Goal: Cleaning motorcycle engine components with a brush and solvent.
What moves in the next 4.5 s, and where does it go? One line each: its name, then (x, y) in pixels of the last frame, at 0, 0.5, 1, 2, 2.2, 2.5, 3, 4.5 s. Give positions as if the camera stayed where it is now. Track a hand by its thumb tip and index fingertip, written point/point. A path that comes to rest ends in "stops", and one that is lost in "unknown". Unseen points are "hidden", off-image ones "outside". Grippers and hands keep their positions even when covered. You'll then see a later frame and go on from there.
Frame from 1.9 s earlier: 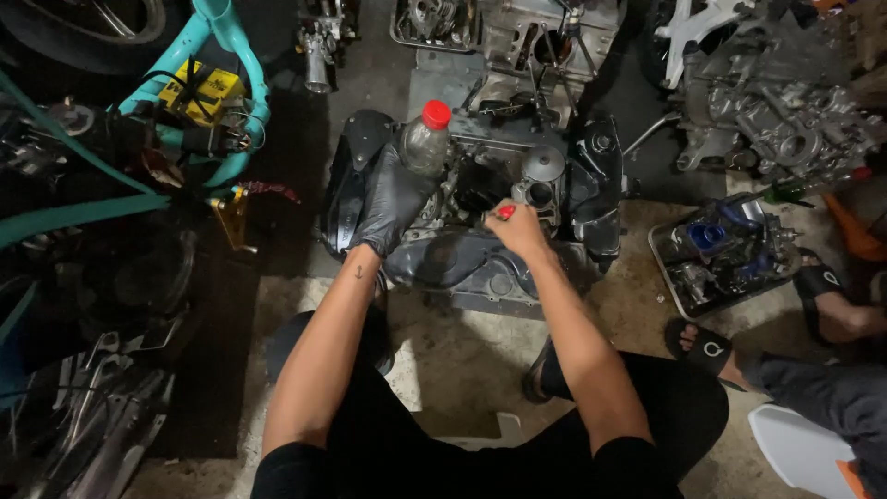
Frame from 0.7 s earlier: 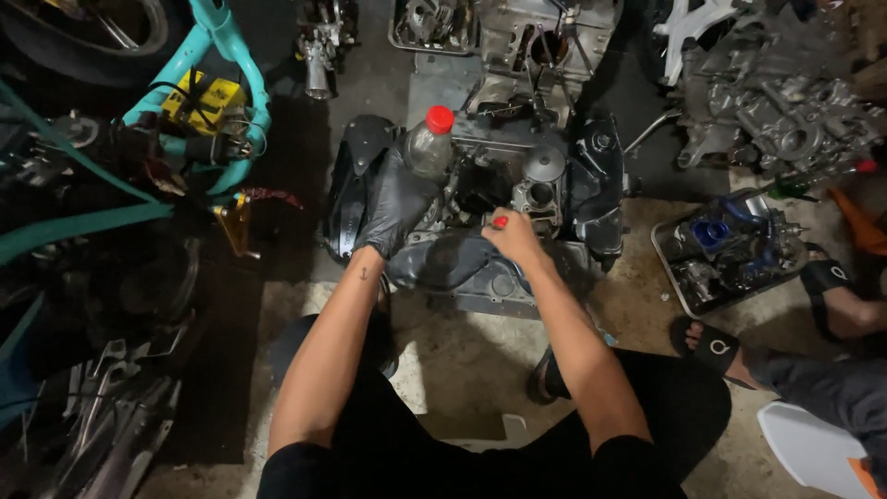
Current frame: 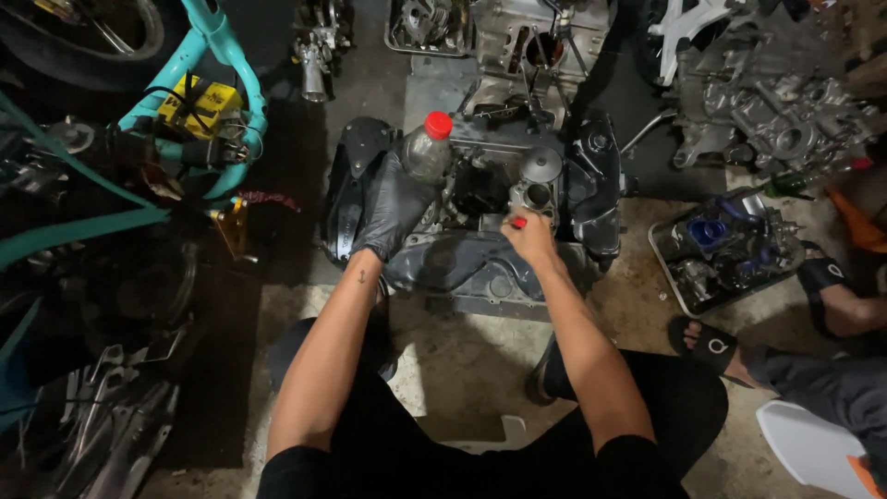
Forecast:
clear plastic bottle with red cap: (424, 162) (425, 161) (429, 163) (432, 165) (435, 165) (434, 167) (434, 169) (442, 178)
left hand: (452, 167)/(427, 141) (453, 168)/(427, 140) (448, 177)/(425, 139) (451, 175)/(428, 135) (448, 181)/(428, 137) (448, 180)/(428, 133) (447, 183)/(428, 142) (460, 194)/(443, 151)

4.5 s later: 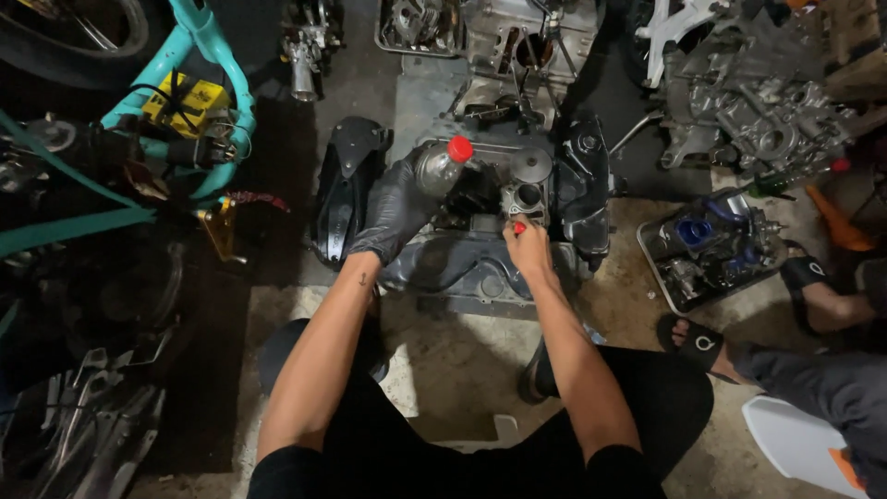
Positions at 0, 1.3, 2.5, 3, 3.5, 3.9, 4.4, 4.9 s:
clear plastic bottle with red cap: (434, 177) (418, 195) (429, 173) (419, 164) (415, 161) (415, 161) (411, 159) (407, 157)
paintbrush with red-tipped wooden handle: (516, 226) (551, 214) (552, 209) (534, 225) (523, 233) (513, 228) (501, 231) (516, 233)
left hand: (452, 194)/(435, 149) (434, 203)/(431, 193) (457, 186)/(439, 149) (440, 174)/(410, 140) (420, 156)/(420, 127) (417, 158)/(418, 158) (425, 160)/(417, 157) (424, 164)/(409, 159)
right hand: (508, 225)/(511, 226) (563, 209)/(549, 206) (571, 207)/(556, 203) (531, 221)/(530, 218) (516, 237)/(519, 229) (507, 230)/(510, 222) (494, 233)/(495, 224) (507, 233)/(511, 224)

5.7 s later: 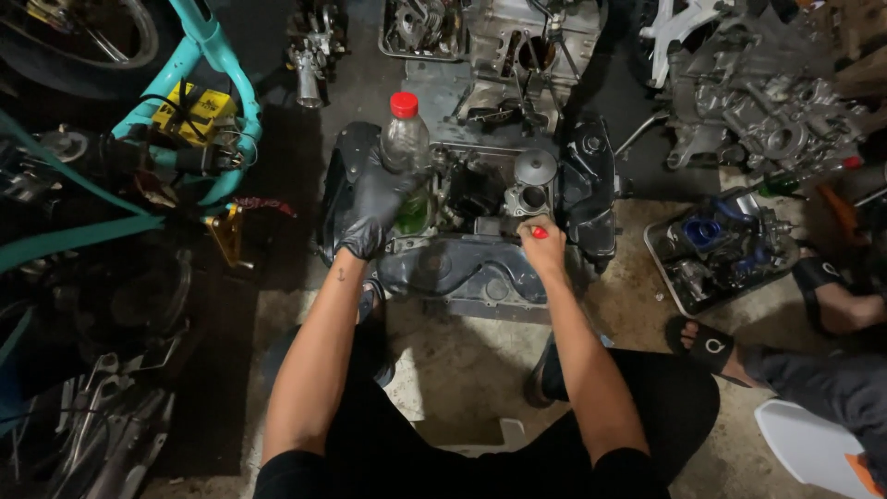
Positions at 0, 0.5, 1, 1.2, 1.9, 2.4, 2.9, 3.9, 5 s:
paintbrush with red-tipped wooden handle: (534, 231) (515, 228) (512, 243) (512, 240) (517, 233) (489, 253) (477, 262) (468, 271) (445, 262)
left hand: (432, 170)/(406, 153) (428, 165)/(411, 151) (438, 164)/(419, 155) (444, 170)/(423, 147) (450, 161)/(428, 142) (451, 171)/(431, 156) (442, 168)/(422, 150) (385, 200)/(370, 184) (434, 173)/(416, 156)
right hand: (522, 227)/(521, 222) (506, 229)/(504, 223) (504, 243)/(504, 237) (504, 242)/(501, 234) (509, 236)/(507, 230) (484, 257)/(482, 249) (470, 268)/(469, 259) (466, 275)/(461, 268) (436, 265)/(437, 258)

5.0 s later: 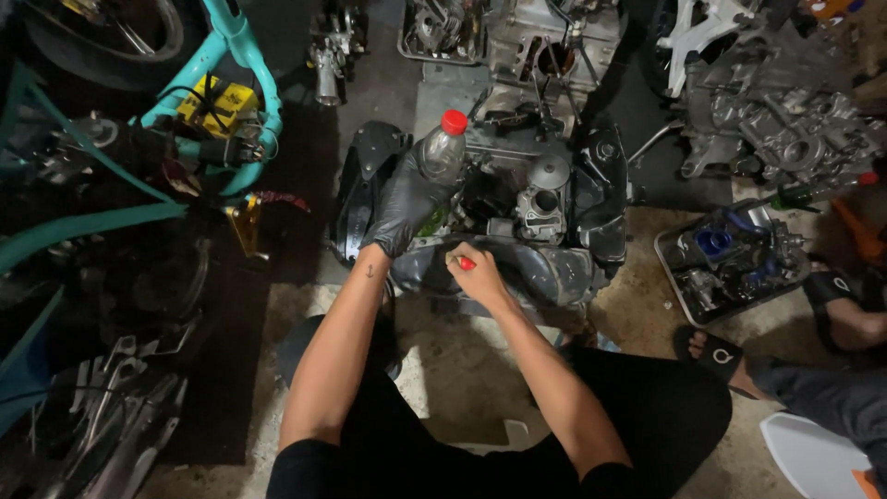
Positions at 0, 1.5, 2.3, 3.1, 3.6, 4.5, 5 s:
clear plastic bottle with red cap: (438, 166) (439, 167) (443, 165) (440, 166) (442, 166) (458, 171) (466, 178)
paintbrush with red-tipped wooden handle: (459, 261) (499, 263) (457, 289) (442, 267) (456, 276) (530, 264) (562, 274)
left hand: (455, 171)/(437, 154) (468, 169)/(443, 145) (464, 176)/(442, 144) (474, 163)/(451, 130) (475, 168)/(453, 129) (485, 185)/(463, 139) (487, 195)/(471, 150)
right hand: (450, 264)/(450, 257) (487, 268)/(490, 264) (448, 295)/(449, 288) (432, 275)/(436, 270) (450, 281)/(448, 275) (519, 273)/(518, 265) (548, 280)/(547, 277)

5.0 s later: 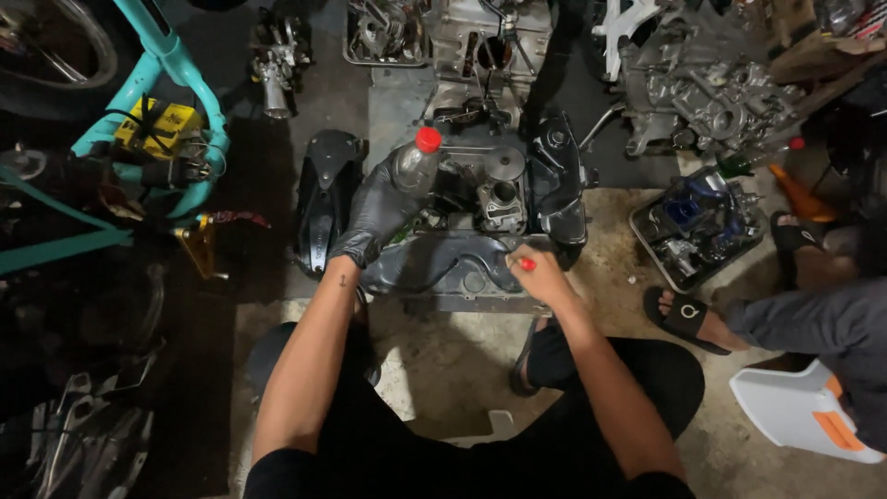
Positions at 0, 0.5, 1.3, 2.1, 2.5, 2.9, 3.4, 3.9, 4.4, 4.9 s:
clear plastic bottle with red cap: (412, 175) (412, 174) (421, 188) (418, 188) (418, 190) (418, 189) (420, 191) (419, 190) (401, 203) (397, 202)
paintbrush with red-tipped wooden handle: (520, 261) (515, 269) (469, 285) (476, 265) (473, 281) (448, 303) (448, 308) (516, 232) (535, 219) (528, 222)
left hand: (433, 189)/(415, 147) (441, 186)/(421, 144) (430, 213)/(413, 164) (430, 219)/(408, 163) (429, 222)/(407, 168) (427, 222)/(405, 188) (437, 218)/(412, 185) (428, 218)/(413, 172) (421, 212)/(408, 196) (424, 211)/(413, 197)
right hand: (508, 268)/(507, 265) (506, 284)/(506, 279) (462, 290)/(459, 282) (470, 271)/(469, 264) (463, 283)/(466, 275) (443, 309)/(440, 302) (439, 313)/(438, 305) (513, 227)/(514, 223) (548, 211)/(543, 214) (540, 214)/(534, 217)

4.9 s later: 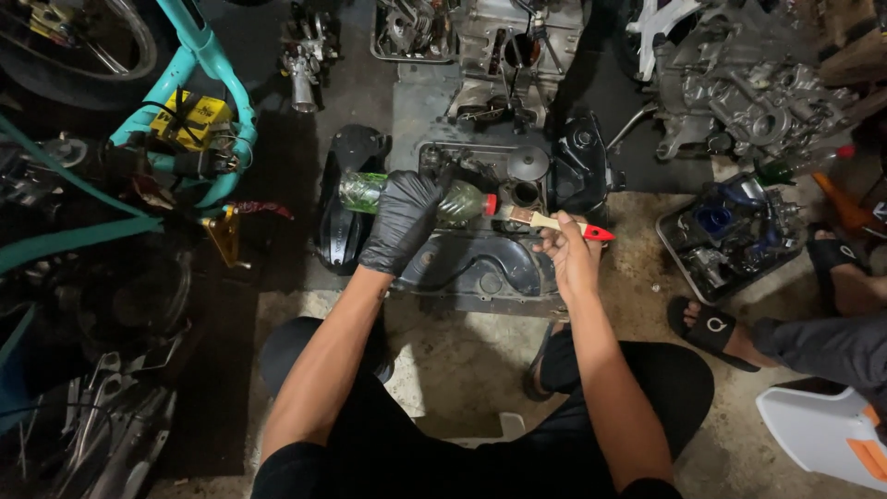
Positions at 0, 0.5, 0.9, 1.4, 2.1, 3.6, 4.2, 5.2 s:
clear plastic bottle with red cap: (417, 198) (414, 194) (423, 197) (446, 190) (449, 189) (432, 203) (429, 196) (424, 196)
paintbrush with red-tipped wooden handle: (550, 223) (546, 223) (553, 219) (569, 219) (560, 254) (561, 231) stops
left hand: (443, 208)/(433, 194) (440, 202)/(433, 191) (443, 197)/(433, 188) (454, 214)/(437, 184) (455, 215)/(438, 185) (462, 194)/(448, 206) (459, 185)/(446, 191) (461, 189)/(445, 194)
right hand: (562, 215)/(556, 218) (556, 216)/(550, 218) (568, 214)/(560, 215) (586, 216)/(577, 216) (552, 258)/(553, 254) (575, 227)/(566, 226) stops

